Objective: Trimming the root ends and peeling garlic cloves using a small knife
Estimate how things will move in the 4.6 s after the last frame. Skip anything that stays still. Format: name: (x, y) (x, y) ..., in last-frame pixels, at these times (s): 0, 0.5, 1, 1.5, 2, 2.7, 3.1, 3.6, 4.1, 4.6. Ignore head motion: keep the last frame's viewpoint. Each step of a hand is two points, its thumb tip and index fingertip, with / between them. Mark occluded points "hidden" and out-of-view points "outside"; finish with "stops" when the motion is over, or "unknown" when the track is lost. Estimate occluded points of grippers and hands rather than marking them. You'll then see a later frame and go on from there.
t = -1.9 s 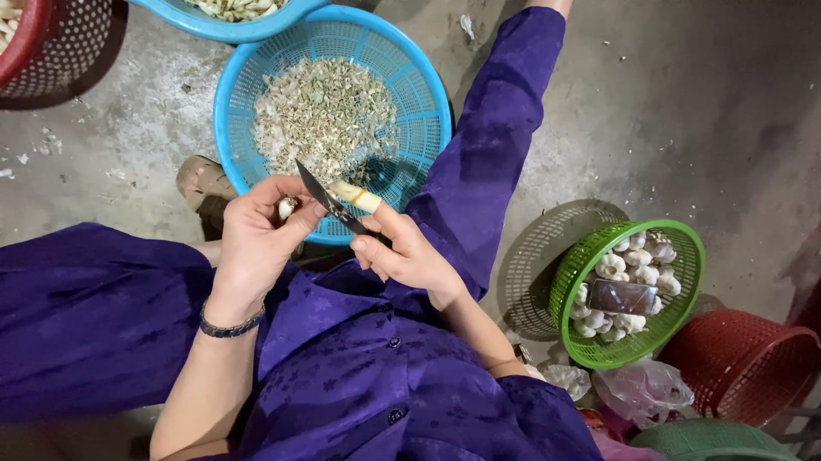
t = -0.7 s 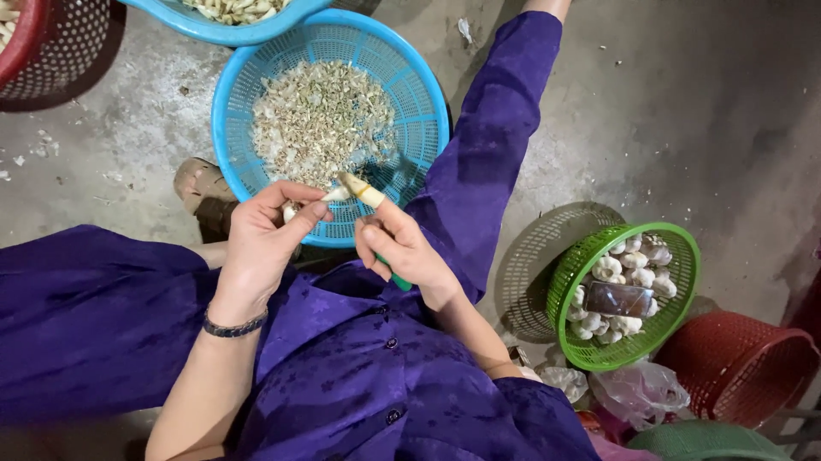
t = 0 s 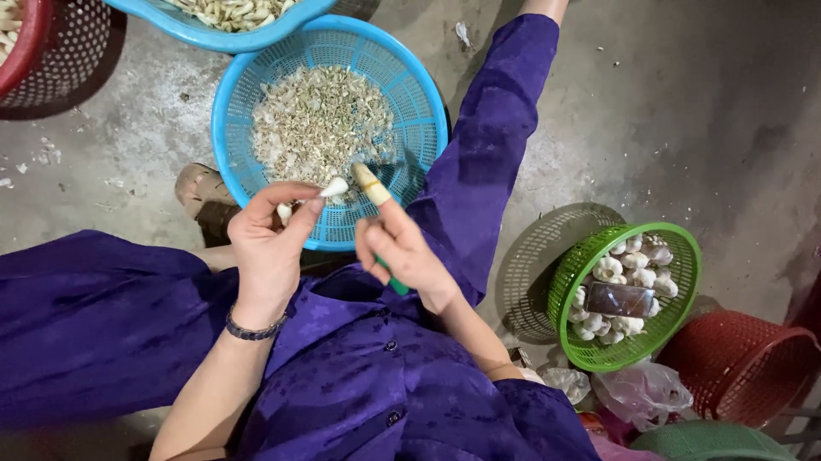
small green-handled knife: (373, 230) (365, 220) (366, 215) (356, 228) (350, 224) (364, 228) (363, 215) (350, 220) (339, 217) (329, 221)
garlic clove: (333, 188) (334, 191) (335, 197) (323, 194) (313, 192) (325, 189) (326, 191) (318, 188) hidden hidden
garlic clove: (283, 211) (288, 214) (287, 219) (300, 205) (295, 206) hidden hidden hidden hidden hidden
left hand: (323, 205)/(312, 196) (328, 203)/(319, 192) (325, 206)/(318, 195) (326, 200)/(318, 189) (324, 202)/(311, 185) (324, 199)/(316, 179) (316, 196)/(314, 178) (318, 193)/(320, 185) (296, 198)/(290, 197) (227, 170)/(169, 105)
right hand: (368, 231)/(362, 170) (367, 227)/(349, 178) (371, 225)/(354, 178) (358, 233)/(347, 181) (357, 238)/(342, 191) (359, 228)/(352, 174) (367, 221)/(355, 175) (353, 225)/(342, 174) (333, 195)/(324, 161) (325, 220)/(309, 168)

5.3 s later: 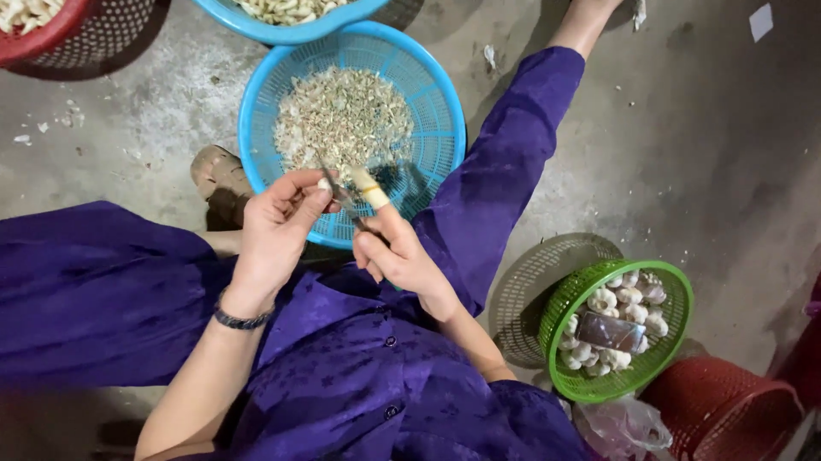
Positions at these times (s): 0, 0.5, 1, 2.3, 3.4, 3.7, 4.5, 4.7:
small green-handled knife: (355, 216) (357, 226) (354, 226) (359, 220) (378, 227) (367, 217) (359, 228) (368, 228)
garlic clove: (323, 186) (325, 201) (325, 202) (342, 188) (351, 186) (345, 192) stops
left hand: (325, 196)/(325, 174) (326, 204)/(323, 188) (323, 205)/(320, 192) (324, 199)/(320, 184) (332, 203)/(330, 195) (336, 201)/(329, 191) (333, 199)/(324, 187) (331, 199)/(322, 187)
right hand: (363, 235)/(355, 184) (361, 243)/(349, 191) (362, 244)/(351, 194) (363, 235)/(364, 175) (376, 230)/(371, 174) (368, 227)/(361, 180) (363, 229)/(362, 173) (367, 229)/(359, 181)

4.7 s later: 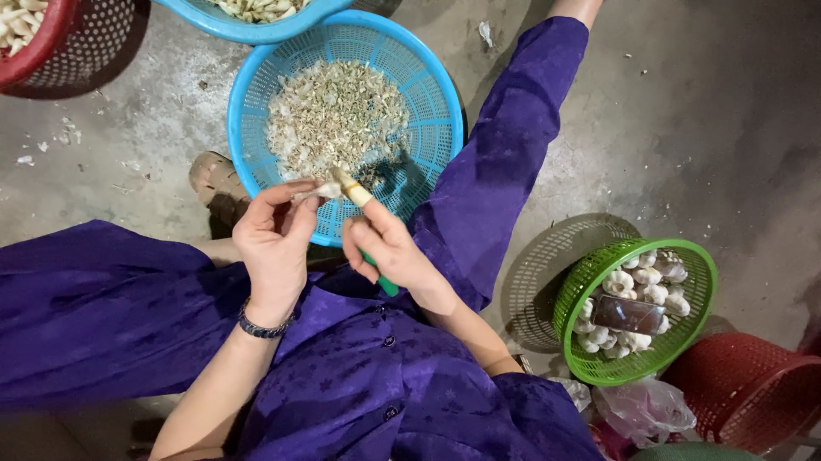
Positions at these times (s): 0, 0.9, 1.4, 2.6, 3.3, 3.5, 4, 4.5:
small green-handled knife: (357, 225) (361, 218) (342, 223) (340, 220) (350, 217) (360, 219) (366, 209) (352, 217)
garlic clove: (326, 191) (326, 193) (324, 189) (331, 176) (328, 179) (328, 176) (333, 184) (339, 181)
left hand: (316, 198)/(305, 186) (316, 198)/(313, 182) (312, 195)/(303, 158) (320, 197)/(282, 144) (317, 200)/(272, 145) (314, 196)/(287, 148) (317, 196)/(325, 176) (320, 199)/(319, 182)
right hand: (356, 226)/(343, 177) (366, 222)/(350, 180) (349, 237)/(341, 179) (345, 232)/(345, 170) (355, 224)/(352, 168) (361, 218)/(353, 164) (374, 217)/(363, 165) (355, 226)/(356, 164)

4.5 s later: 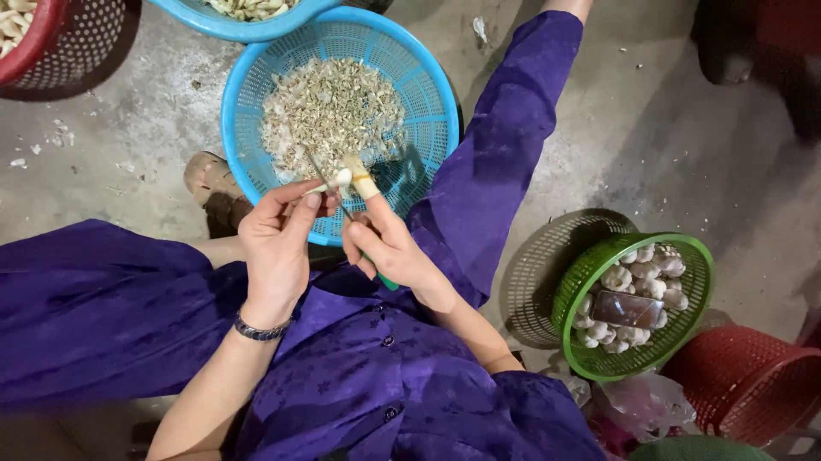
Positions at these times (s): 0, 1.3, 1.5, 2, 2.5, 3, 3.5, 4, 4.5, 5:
small green-handled knife: (349, 216) (381, 213) (355, 215) (373, 210) (356, 219) (363, 225) (362, 215) (358, 227) (374, 210) (351, 218)
garlic clove: (336, 181) (335, 186) (334, 186) (331, 185) (333, 187) (331, 196) (332, 196) (321, 192) stops
left hand: (317, 199)/(315, 182) (313, 200)/(312, 185) (316, 199)/(313, 186) (309, 195)/(307, 184) (324, 201)/(318, 201) (334, 207)/(321, 183) (334, 206)/(320, 177) (324, 202)/(309, 179) (322, 198)/(303, 177) (326, 201)/(313, 177)
right hand: (353, 226)/(353, 164) (373, 215)/(369, 154) (362, 224)/(351, 170) (380, 214)/(366, 171) (362, 229)/(351, 176) (364, 228)/(346, 181) (369, 226)/(351, 182) (359, 236)/(344, 180) (379, 209)/(366, 158) (360, 230)/(345, 183)

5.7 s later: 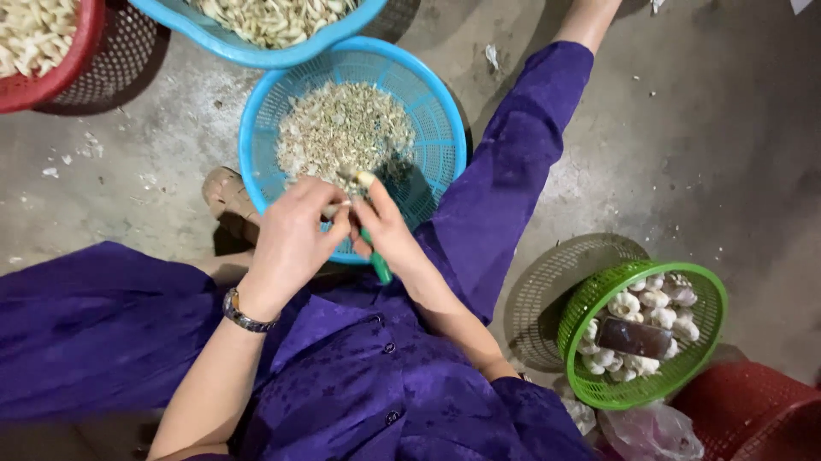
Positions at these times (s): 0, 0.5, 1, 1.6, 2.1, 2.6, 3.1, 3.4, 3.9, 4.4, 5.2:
small green-handled knife: (363, 228) (370, 203) (378, 194) (377, 235) (364, 234) (366, 233) (367, 230) (380, 244) (359, 233) stops
garlic clove: hidden hidden hidden (338, 196) (325, 206) (326, 210) (336, 211) (345, 207) (346, 200) (348, 200) (353, 201)
left hand: (342, 210)/(342, 202) outside (271, 44)/(272, 43) (345, 204)/(339, 188) (343, 207)/(330, 202) (343, 212)/(332, 207) (347, 213)/(337, 209) (339, 213)/(343, 199) (333, 204)/(349, 216) (336, 215)/(333, 197) (348, 216)/(342, 199)
right hand: (355, 200)/(352, 171) (365, 187)/(360, 160) (376, 183)/(374, 143) (376, 240)/(366, 190) (369, 253)/(363, 201) (371, 253)/(363, 203) (372, 250)/(367, 197) (379, 233)/(377, 186) (364, 246)/(358, 192) (367, 247)/(363, 193) (368, 251)/(365, 194)

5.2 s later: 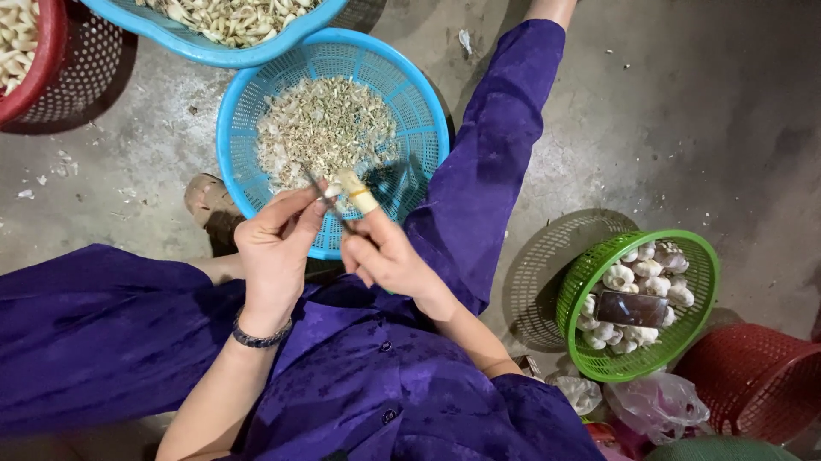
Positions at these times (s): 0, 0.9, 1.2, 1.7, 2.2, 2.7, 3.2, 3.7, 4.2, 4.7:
small green-handled knife: (344, 224) (354, 229) (340, 225) (338, 217) (334, 199) (350, 188) (370, 197) (344, 216) (344, 239) (343, 233)
garlic clove: (331, 191) (321, 192) (317, 193) (286, 175) hidden hidden hidden hidden hidden hidden
garlic clove: hidden hidden hidden hidden hidden hidden hidden (295, 175) (309, 213) (310, 212)
left hand: (327, 206)/(319, 190) (316, 200)/(311, 190) (314, 194)/(310, 187) (290, 181)/(290, 169) (243, 154)/(251, 154) (218, 12)/(210, 3) (203, 6)/outside (307, 186)/(300, 164) (318, 225)/(307, 205) (315, 225)/(310, 206)
right hand: (350, 240)/(343, 183) (357, 230)/(344, 179) (346, 233)/(335, 180) (340, 219)/(326, 172) (331, 184)/(326, 153) (346, 188)/(340, 154) (364, 179)/(360, 142) (348, 225)/(341, 169) (352, 253)/(332, 204) (352, 247)/(333, 200)

